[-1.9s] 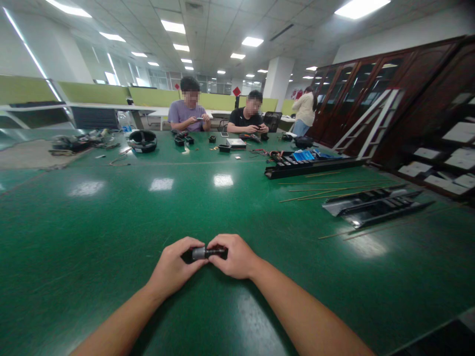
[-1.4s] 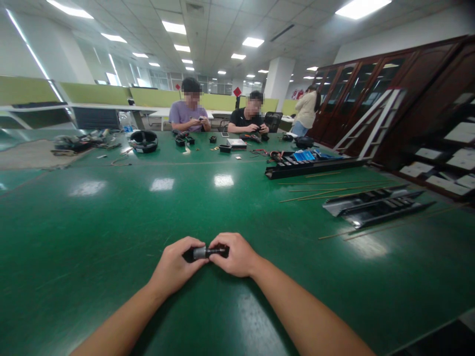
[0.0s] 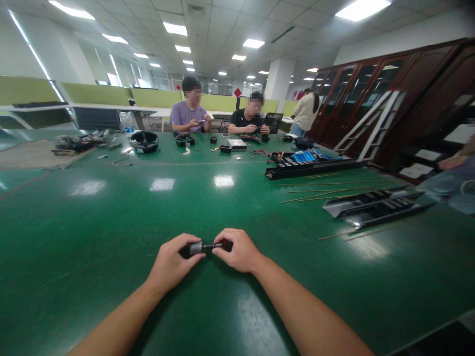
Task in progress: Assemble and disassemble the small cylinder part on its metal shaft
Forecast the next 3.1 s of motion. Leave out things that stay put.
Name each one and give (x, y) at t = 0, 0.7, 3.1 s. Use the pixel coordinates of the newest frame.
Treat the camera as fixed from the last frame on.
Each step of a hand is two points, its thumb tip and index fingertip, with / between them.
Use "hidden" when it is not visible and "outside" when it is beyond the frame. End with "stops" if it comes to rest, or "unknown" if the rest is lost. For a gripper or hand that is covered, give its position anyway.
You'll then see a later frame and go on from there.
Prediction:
black and silver cylinder with metal shaft: (195, 248) (193, 245) outside
left hand: (202, 254)/(200, 243) (201, 251)/(199, 240) (157, 275)/(169, 251)

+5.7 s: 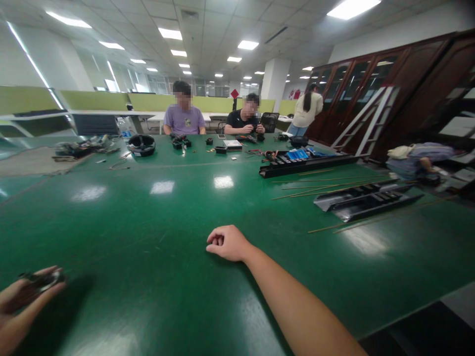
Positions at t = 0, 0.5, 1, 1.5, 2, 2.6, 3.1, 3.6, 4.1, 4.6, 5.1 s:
black and silver cylinder with metal shaft: hidden (185, 227) (191, 236) (193, 238) (189, 232) (188, 232) (194, 236) stops
right hand: (208, 250)/(208, 245) (208, 248)/(207, 241) (204, 252)/(204, 231) (206, 249)/(204, 231) (205, 249)/(204, 230) (206, 249)/(203, 232) (207, 247)/(203, 232) (207, 246)/(203, 236) (206, 244)/(203, 240) stops

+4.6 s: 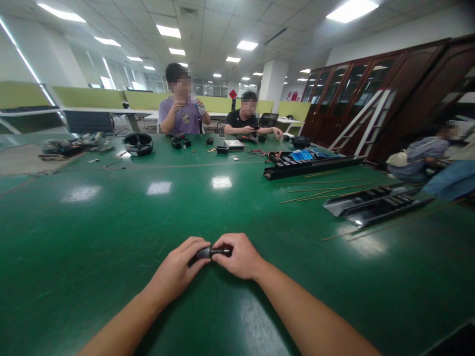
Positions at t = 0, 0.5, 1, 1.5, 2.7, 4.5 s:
black and silver cylinder with metal shaft: (203, 253) (201, 253) (200, 251) (198, 250) (195, 249) outside
small dark reddish cylinder part: (226, 251) (226, 250) (228, 249) (229, 247) (231, 242) (227, 243)
left hand: (206, 260)/(211, 246) (205, 258)/(209, 247) (204, 258)/(208, 247) (203, 257)/(206, 244) (200, 254)/(203, 241) (158, 268)/(163, 243)
right hand: (215, 258)/(213, 254) (214, 258)/(214, 253) (214, 255)/(215, 252) (217, 253)/(217, 251) (223, 246)/(224, 246) (215, 249)/(220, 253)

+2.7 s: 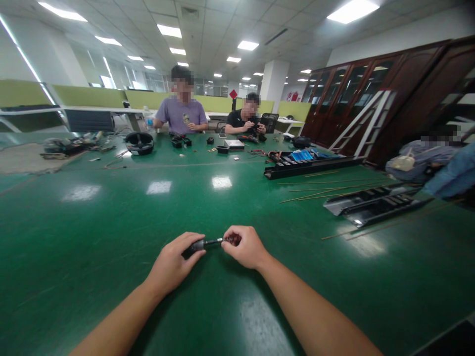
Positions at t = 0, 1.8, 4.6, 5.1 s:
black and silver cylinder with metal shaft: (197, 245) outside hidden (194, 241)
small dark reddish cylinder part: (232, 239) (229, 241) hidden (225, 250)
left hand: (202, 251)/(204, 239) (161, 264)/(167, 240) unknown
right hand: (224, 243)/(225, 243) (217, 246)/(221, 250) (211, 262)/(216, 256) (211, 262)/(215, 255)

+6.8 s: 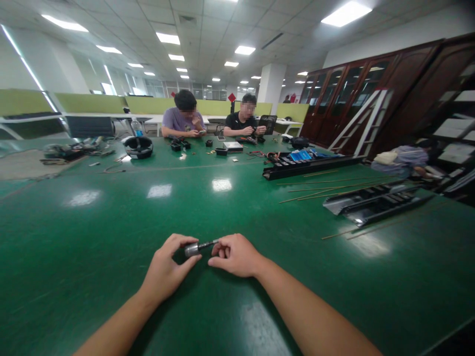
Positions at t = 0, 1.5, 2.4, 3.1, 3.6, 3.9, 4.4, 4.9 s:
black and silver cylinder with metal shaft: (191, 249) (201, 256) (200, 254) (199, 253) (199, 253) (198, 252) (197, 251) (195, 249)
left hand: (197, 255)/(196, 243) (205, 264)/(206, 250) (203, 260)/(205, 245) (203, 261)/(205, 247) (204, 260)/(205, 246) (202, 259)/(204, 245) (202, 258)/(203, 244) (199, 256)/(201, 241)
right hand: (209, 265)/(214, 258) (211, 261)/(209, 257) (212, 259)/(212, 255) (213, 257)/(214, 255) (213, 257)/(214, 254) (214, 256)/(215, 252) stops

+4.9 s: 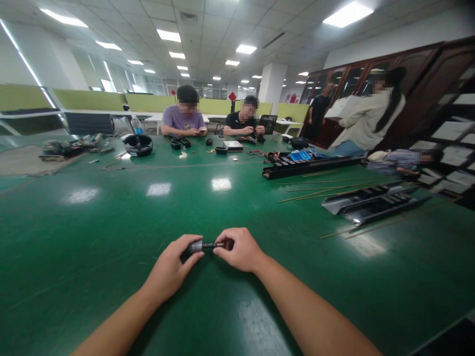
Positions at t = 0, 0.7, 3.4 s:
left hand: (199, 254)/(201, 239) (200, 253)/(201, 239) (197, 266)/(211, 248)

